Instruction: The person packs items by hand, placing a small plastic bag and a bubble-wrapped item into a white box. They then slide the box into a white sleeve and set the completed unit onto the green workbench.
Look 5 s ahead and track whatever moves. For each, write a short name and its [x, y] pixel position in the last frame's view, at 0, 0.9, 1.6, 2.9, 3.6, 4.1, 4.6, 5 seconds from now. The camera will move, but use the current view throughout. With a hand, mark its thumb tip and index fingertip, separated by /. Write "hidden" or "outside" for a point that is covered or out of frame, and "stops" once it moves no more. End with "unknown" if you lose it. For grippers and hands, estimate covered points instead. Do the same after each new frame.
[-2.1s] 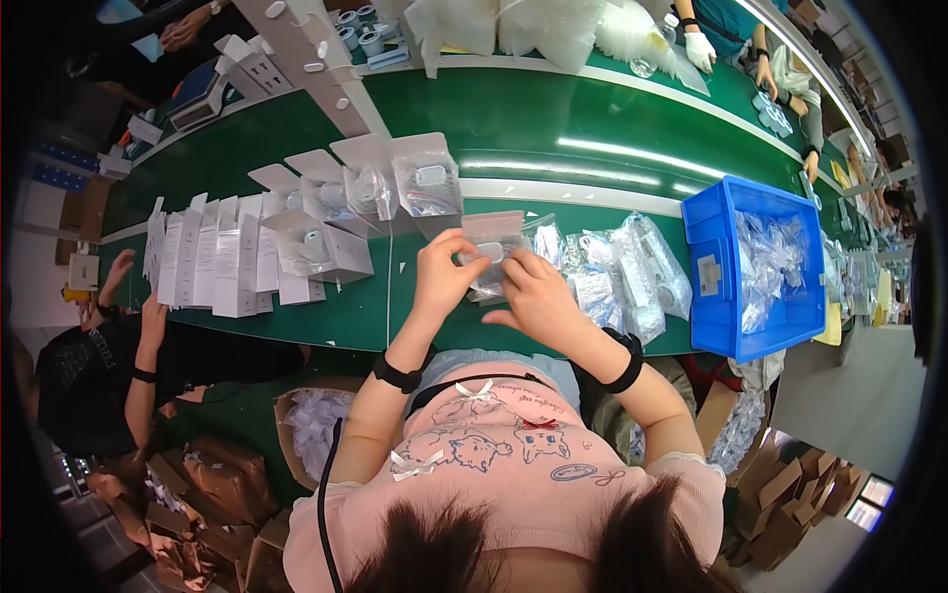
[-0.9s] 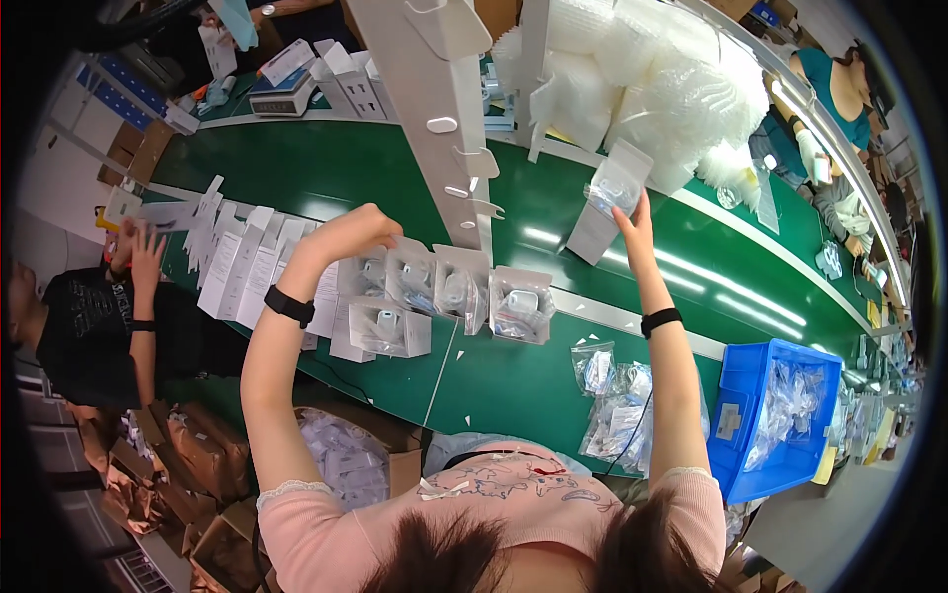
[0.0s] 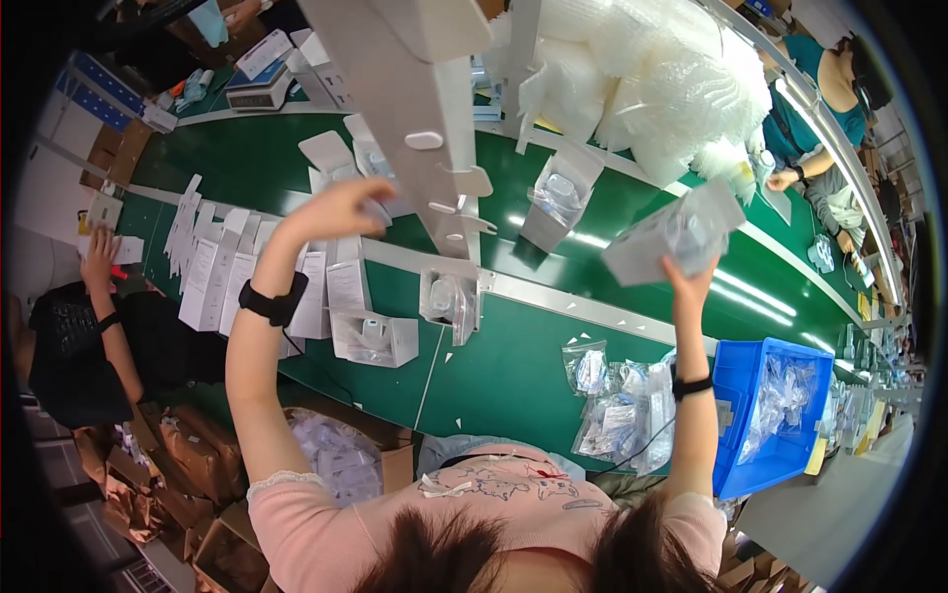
white carton: [670, 240] [541, 233] stops
white carton: [449, 296] [400, 175] [344, 191] stops
pair of white cartons: [355, 166] [275, 201] stops
white carton: [373, 338] [373, 338] [663, 209] [623, 274] stops
white carton: [348, 282] [348, 282] [340, 279] [500, 394] [528, 389] [564, 371] [547, 360] [550, 403]
white carton: hidden hidden [293, 292] [325, 276] [439, 408] stops
bubble-wrapped handheld fan: [659, 421] [659, 421] [659, 421] [659, 421] [666, 409] [675, 424] [588, 372] [552, 409]
left hand: [377, 228]/[391, 187] [375, 151]/[383, 138] [372, 309]/[350, 282] [350, 301]/[339, 276] [524, 407]/[490, 324] [548, 391]/[531, 352] [550, 388]/[517, 359] [538, 419]/[530, 394]
right hand: [659, 259]/[704, 230] [397, 372]/[396, 305] [651, 224]/[694, 205] [504, 392]/[513, 348] [638, 401]/[662, 382] [674, 418]/[716, 395] [564, 382]/[596, 361] [603, 371]/[614, 348]

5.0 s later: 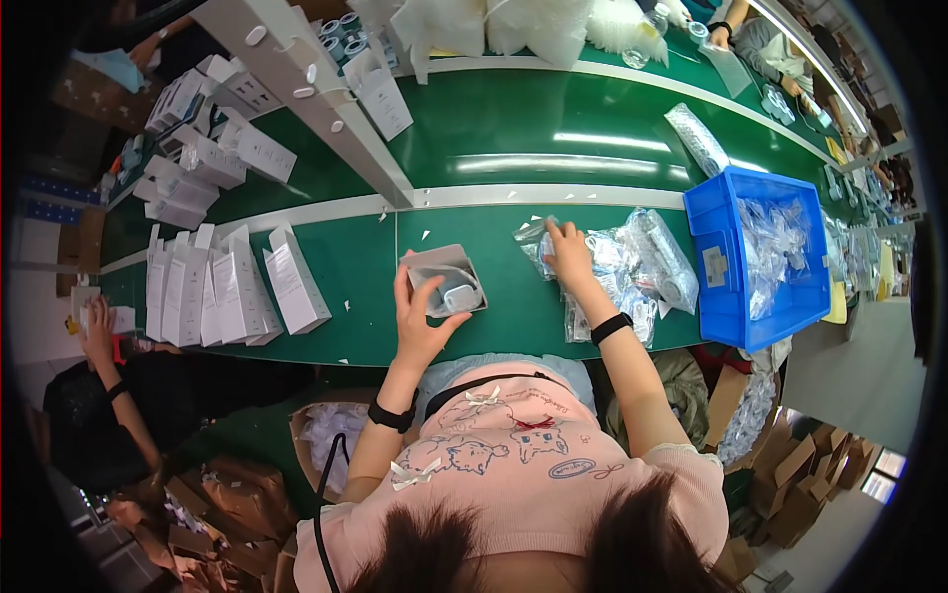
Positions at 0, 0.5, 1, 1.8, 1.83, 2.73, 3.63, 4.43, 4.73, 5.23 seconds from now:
white carton: [444, 282] [457, 280] [466, 288] [479, 95] stops
white carton: [296, 282] [296, 282] [320, 270] [496, 234] [505, 225] [508, 231] [521, 260] [534, 263] [583, 205] [629, 77]
white carton: hidden hidden hidden [350, 275] [350, 275] [350, 275] [350, 275] [350, 275] [332, 282] [493, 263]
bubble-wrapped handheld fan: [662, 259] [662, 259] [662, 259] [651, 247] [651, 248] [571, 220] [521, 267] hidden hidden hidden
small plastic accessory bag: [538, 246] [453, 299] [458, 302] hidden hidden hidden hidden hidden hidden hidden
small plastic accessory bag: hidden hidden hidden hidden hidden hidden [625, 252] [537, 268] hidden hidden
left hand: [466, 314]/[439, 285] [446, 282]/[438, 281] [325, 292]/[298, 263] [488, 281]/[474, 234] [491, 279]/[475, 232] [521, 282]/[489, 232] [519, 287]/[503, 266] [476, 269]/[456, 243] [338, 296]/[325, 260] [481, 311]/[485, 267]
right hand: [550, 256]/[552, 228] [477, 317]/[472, 304] [475, 316]/[473, 249] [655, 252]/[659, 222] [656, 253]/[660, 222] [605, 218]/[621, 201] [620, 247]/[621, 235] [546, 294]/[557, 244] [576, 247]/[582, 204] [603, 109]/[629, 93]

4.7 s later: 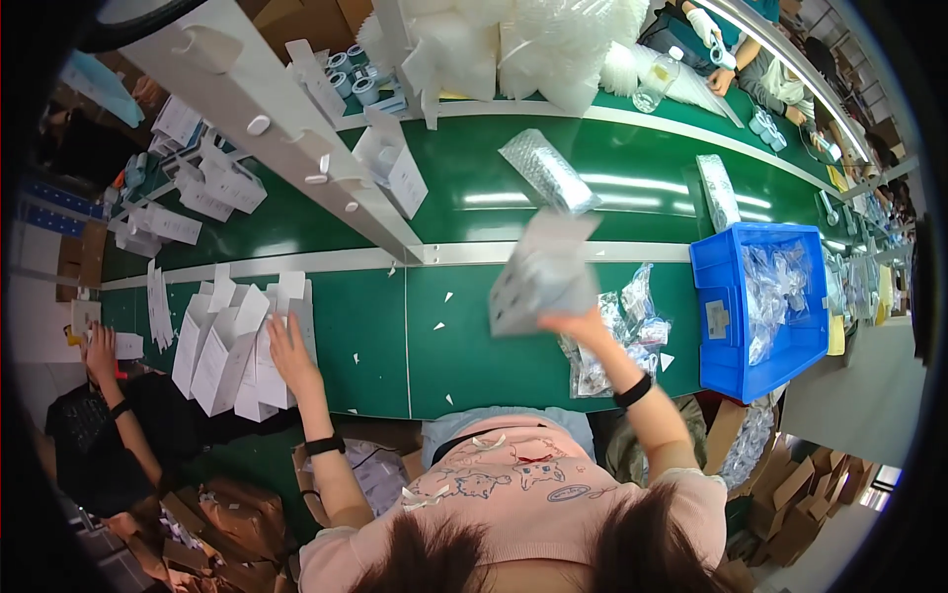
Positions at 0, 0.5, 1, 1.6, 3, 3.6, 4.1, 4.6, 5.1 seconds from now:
white carton: [542, 277] [609, 118] [459, 124] stops
white carton: [289, 341] [438, 342] [458, 343] [506, 328] [487, 316] [484, 318] [530, 127] [456, 139] [456, 139]
white carton: hidden [301, 340] [301, 340] [301, 340] [301, 340] [300, 342] [435, 341] stops
bubble-wrapped handheld fan: [548, 173] [548, 173] [514, 177] [572, 281] hidden [486, 314] hidden hidden hidden
left hand: [303, 348]/[288, 313] [440, 374]/[444, 332] [469, 347]/[445, 302] [511, 334]/[477, 297] [472, 310]/[463, 308] [317, 370]/[301, 334] [448, 356]/[419, 314] [447, 353]/[413, 308] [454, 351]/[418, 304]
right hand: [540, 316]/[551, 266] [588, 150]/[619, 130] [508, 179]/[522, 143] [557, 272]/[594, 244] [494, 331]/[492, 315] [500, 354]/[503, 271] [525, 147]/[546, 111] [549, 153]/[552, 131] [485, 168]/[483, 135]

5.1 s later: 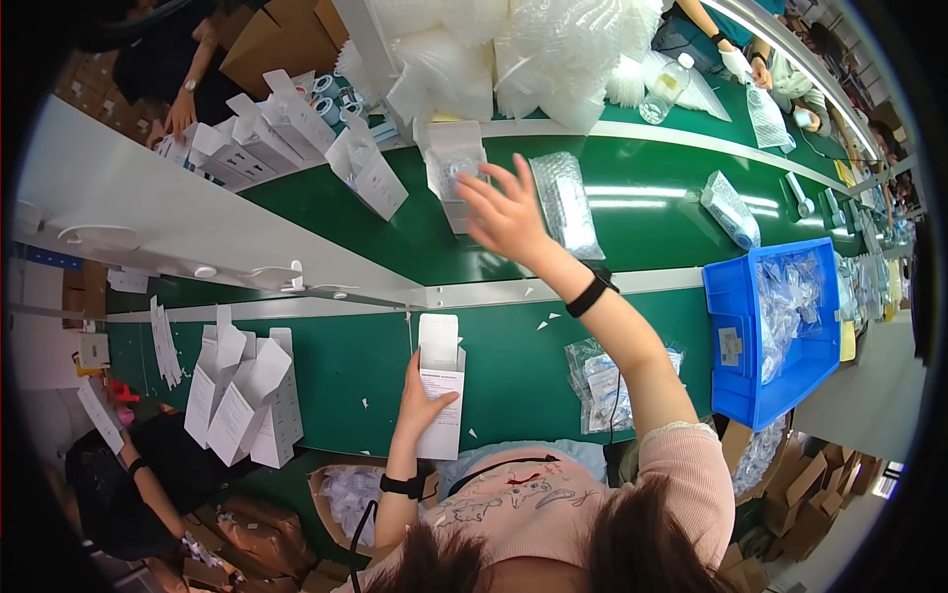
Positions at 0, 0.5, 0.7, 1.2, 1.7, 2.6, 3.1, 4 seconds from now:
white carton: [438, 388] [476, 350] [509, 342] [499, 352] [489, 381] [486, 392] [491, 402] [359, 233]
white carton: [247, 402] [247, 402] [247, 402] [247, 402] [247, 402] [247, 402] [275, 411] [468, 391]
bubble-wrapped handheld fan: [566, 205] [559, 215] [613, 264] [514, 373] [497, 381] hidden hidden hidden
bubble-wrapped handheld fan: [730, 209] [730, 209] [730, 209] [730, 209] [730, 209] [730, 209] [730, 209] [608, 198]
small plastic accessory bag: hidden hidden hidden [672, 383] [656, 357] [491, 408] [500, 403] hidden
left hand: [457, 396]/[417, 350] [488, 383]/[449, 335] [512, 372]/[482, 337] [509, 382]/[460, 362] [492, 403]/[457, 375] [469, 369]/[465, 367] [299, 412]/[263, 381] [487, 394]/[472, 339]
right hand: [475, 210]/[469, 176] [559, 199]/[575, 167] [624, 235]/[607, 224] [535, 380]/[532, 358] [661, 347]/[661, 330] [510, 408]/[505, 396] [510, 405]/[520, 344] [582, 215]/[578, 157]

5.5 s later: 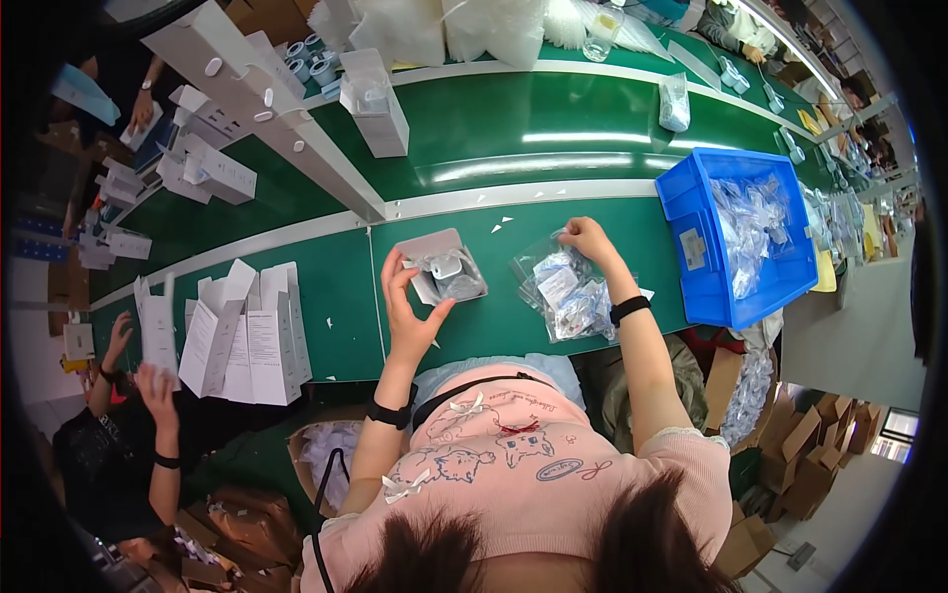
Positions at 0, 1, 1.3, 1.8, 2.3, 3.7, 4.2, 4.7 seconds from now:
white carton: [441, 268] [414, 271] [398, 265] [449, 160] [399, 112] stops
white carton: [286, 326] [286, 326] [286, 326] [319, 318] [418, 307] [443, 246] [437, 280] [441, 256]
bubble-wrapped handheld fan: [674, 102] [674, 102] [674, 102] [674, 102] [674, 102] [492, 191] [453, 238] [449, 263]
small plastic accessory bag: [550, 271] [438, 282] [435, 279] hidden hidden hidden hidden hidden
left hand: [454, 301]/[415, 268] [428, 264]/[422, 265] [393, 276]/[378, 263] [330, 349]/[293, 309] [423, 297]/[386, 265] [482, 278]/[440, 264] [470, 294]/[425, 273] [460, 287]/[415, 256]
right hand: [566, 240]/[569, 230] [462, 297]/[455, 288] [472, 317]/[448, 282] [477, 255]/[479, 189] [510, 152]/[513, 104] [476, 240]/[553, 178] [466, 271]/[469, 234] [517, 240]/[517, 219]

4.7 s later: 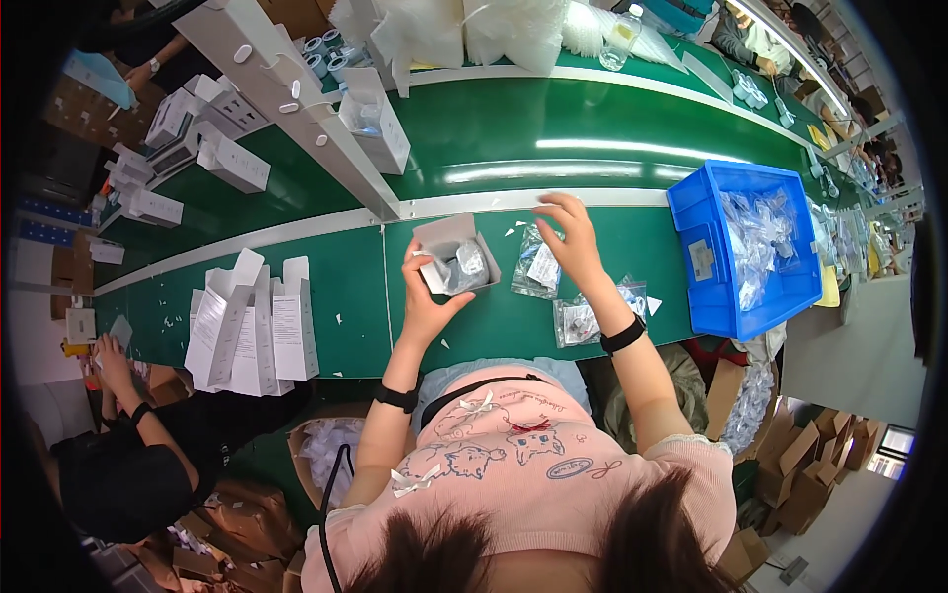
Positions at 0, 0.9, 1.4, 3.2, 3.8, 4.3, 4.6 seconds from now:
white carton: [455, 256] [443, 260] [446, 254] [596, 92] stops
white carton: [293, 322] [293, 322] [295, 315] [475, 276] [456, 270] [481, 257] [473, 258]
bubble-wrapped handheld fan: hidden hidden hidden [720, 217] [540, 277] stops
bubble-wrapped handheld fan: hidden hidden hidden hidden [738, 239] [696, 224] [714, 227]
small plastic accessory bag: [538, 262] [461, 273] [461, 279] hidden hidden hidden hidden
left hand: [470, 290]/[426, 256] [449, 261]/[437, 260] [313, 345]/[291, 303] [473, 296]/[457, 229] [456, 274]/[433, 216] [479, 275]/[462, 211] [468, 276]/[448, 214]
right hand: [529, 244]/[530, 223] [484, 291]/[475, 274] [470, 299]/[469, 229] [715, 226]/[715, 214] [663, 254]/[658, 223] [676, 229]/[694, 204] [704, 226]/[722, 207]

